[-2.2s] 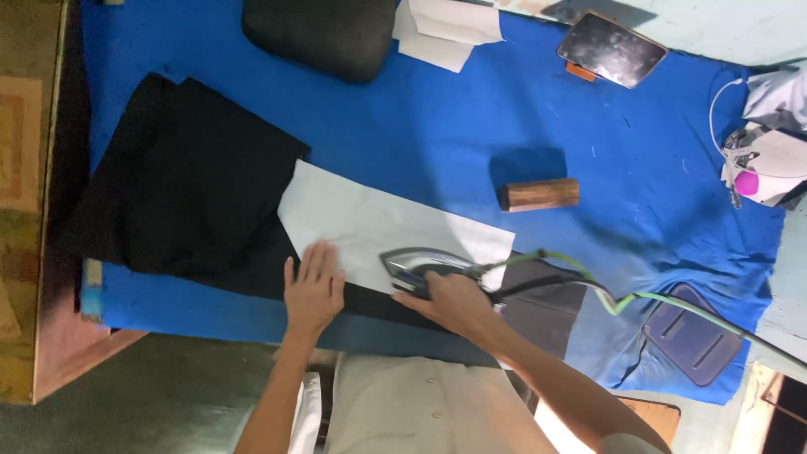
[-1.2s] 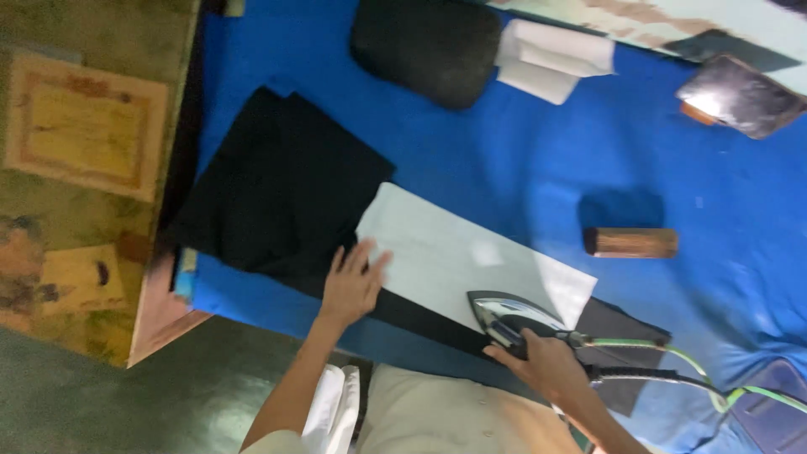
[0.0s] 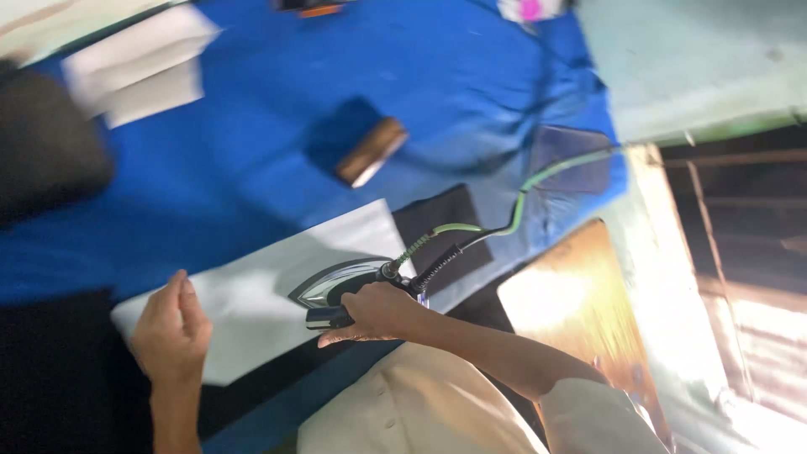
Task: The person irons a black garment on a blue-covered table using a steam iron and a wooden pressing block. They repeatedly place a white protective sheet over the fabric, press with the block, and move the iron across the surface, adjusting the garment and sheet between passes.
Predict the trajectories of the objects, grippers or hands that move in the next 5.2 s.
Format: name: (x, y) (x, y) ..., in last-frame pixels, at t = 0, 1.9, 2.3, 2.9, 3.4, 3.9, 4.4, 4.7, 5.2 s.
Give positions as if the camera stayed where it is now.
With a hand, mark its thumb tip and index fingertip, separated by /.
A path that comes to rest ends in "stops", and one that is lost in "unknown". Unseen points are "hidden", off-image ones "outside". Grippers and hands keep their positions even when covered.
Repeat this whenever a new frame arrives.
steam iron: (353, 290) (312, 307) (320, 303) (384, 281) (237, 364) (340, 295) (330, 304) (297, 328) (418, 253)
wooden pressing block: (371, 151) (371, 151) (371, 151) (349, 151) (106, 421) outside (191, 450) (212, 377) (293, 316)
right hand: (321, 347)/(366, 322) (298, 337)/(316, 341) (300, 338)/(323, 332) (373, 349)/(389, 304) outside/(234, 410) (312, 384)/(336, 325) (298, 388)/(327, 337) (255, 408)/(301, 366) (400, 278)/(430, 267)

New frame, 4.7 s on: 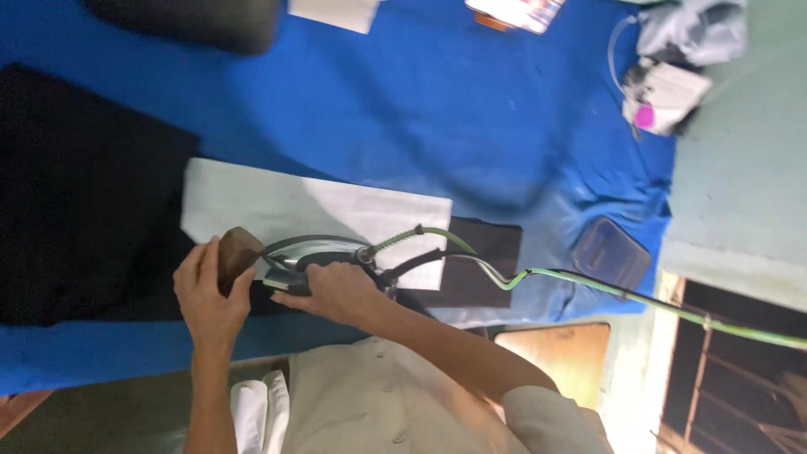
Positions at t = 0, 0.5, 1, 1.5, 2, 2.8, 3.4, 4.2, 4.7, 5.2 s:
steam iron: (322, 264) (447, 260) (574, 292) (608, 263) stops
wooden pressing block: (236, 260) (326, 250) (451, 258) (505, 176) stops
white protective sheet: (315, 217) (315, 217) (315, 217) (315, 217) (330, 228) outside stops
black trousers: (113, 214) (113, 214) (113, 214) (113, 214) (113, 214) (254, 245) (244, 246) (236, 260) (256, 245) (220, 214)
left hand: (252, 266)/(214, 238) (348, 263)/(341, 232) (479, 275)/(485, 247) (449, 163)/(450, 138) (261, 198)/(258, 206) (2, 131)/(29, 64) (138, 147)/(88, 112) outside outside/(29, 105) outside
right hand: (277, 303)/(324, 293) (441, 267)/(464, 275) (610, 256)/(599, 277) (662, 229)/(643, 261) (572, 236)/(577, 235) (523, 273)/(524, 269) (519, 290)/(522, 284) (534, 280)/(537, 275) (562, 314)/(570, 308) (550, 293)/(547, 284)

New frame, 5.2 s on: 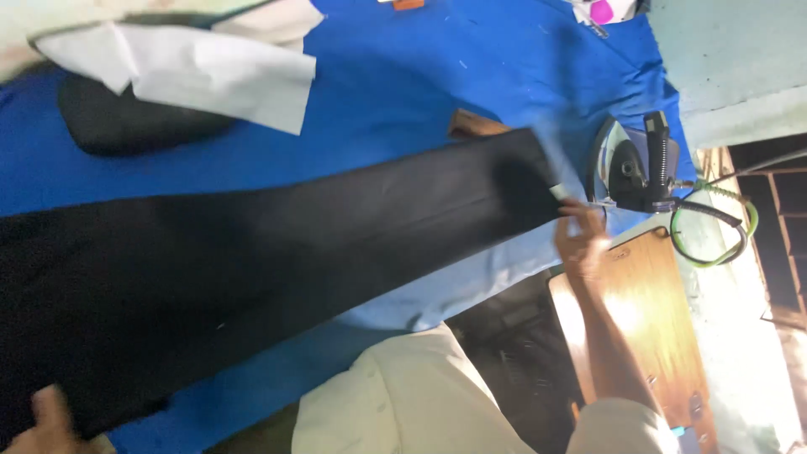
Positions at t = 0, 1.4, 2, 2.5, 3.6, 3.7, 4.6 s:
white protective sheet: (189, 73) (189, 73) (209, 32) (301, 135) (496, 202) (491, 211) (484, 209)
left hand: (38, 378)/(51, 424) (226, 351)/(214, 340) (201, 76)/(166, 56) (332, 216)/(338, 219) (411, 270)/(419, 261) (409, 274)/(418, 266) (437, 258)/(411, 244)
right hand: (569, 216)/(562, 209) (512, 211)/(534, 184) (544, 223)/(542, 216) (437, 236)/(415, 235) (600, 205)/(586, 220) (595, 216)/(583, 233) (651, 148)/(653, 178)

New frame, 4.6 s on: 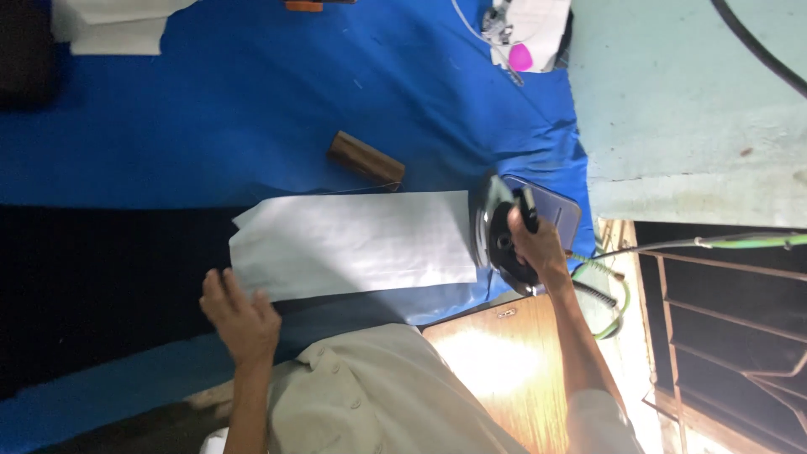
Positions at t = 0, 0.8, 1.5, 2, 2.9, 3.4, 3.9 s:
steam iron: (507, 235) (382, 284) (357, 293) (233, 335) (165, 358) (157, 346) (14, 376)
left hand: (260, 291)/(229, 272) (254, 312)/(245, 285) (92, 379)/(58, 374) (44, 373)/(11, 353) outside (92, 356)/(77, 328) outside
right hand: (509, 210)/(513, 242) (373, 326)/(397, 301) (342, 329)/(370, 307) (213, 376)/(236, 344) (6, 435)/(1, 386) (155, 379)/(187, 333) outside/(47, 393)

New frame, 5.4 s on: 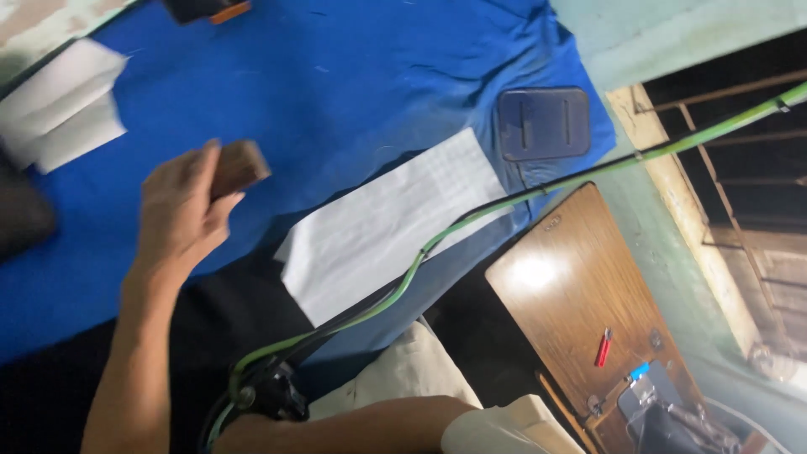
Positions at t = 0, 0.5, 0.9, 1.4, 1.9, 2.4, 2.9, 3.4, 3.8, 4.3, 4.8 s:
steam iron: hidden (223, 435) (251, 407) outside (367, 323) (378, 290) (317, 350) (455, 233) (486, 212) (506, 204) (454, 173)
wooden pressing block: (230, 172) outside outside outside (211, 404) (249, 378) (215, 408) (355, 292) (353, 293) (369, 284) (445, 233)
left hand: (243, 192)/(221, 147) outside outside outside (234, 408)/(195, 394) (268, 380)/(230, 372) (230, 405)/(186, 411) (385, 296)/(359, 271) (384, 291)/(354, 272) (398, 283)/(377, 258) (420, 236)/(408, 216)

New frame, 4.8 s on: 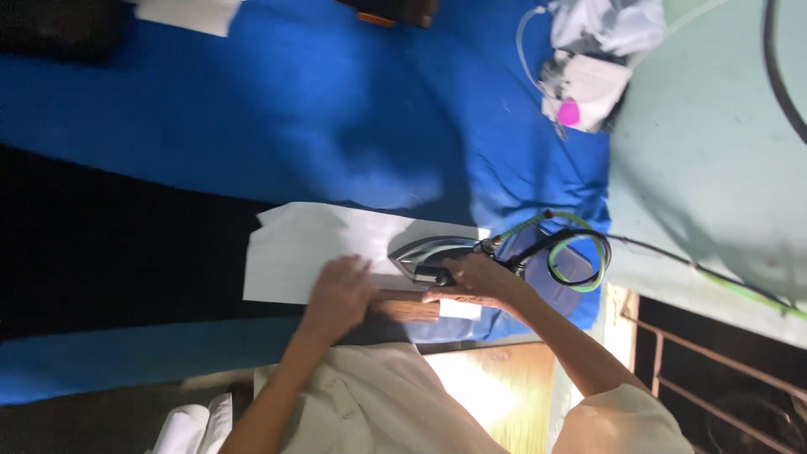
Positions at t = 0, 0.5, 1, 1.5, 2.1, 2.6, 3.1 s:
steam iron: (441, 261) (423, 238) (387, 246) (300, 239) (229, 248) (229, 248) hidden
black trousers: (126, 252) (126, 252) (126, 252) (126, 252) (6, 248) outside outside
left hand: (378, 292)/(380, 268) (310, 239)/(315, 212) (262, 231)/(262, 203) outside outside outside (64, 225)/(73, 192)
right hand: (428, 297)/(447, 280) (405, 265)/(420, 251) (372, 280)/(392, 259) (253, 255)/(288, 243) outside outside outside

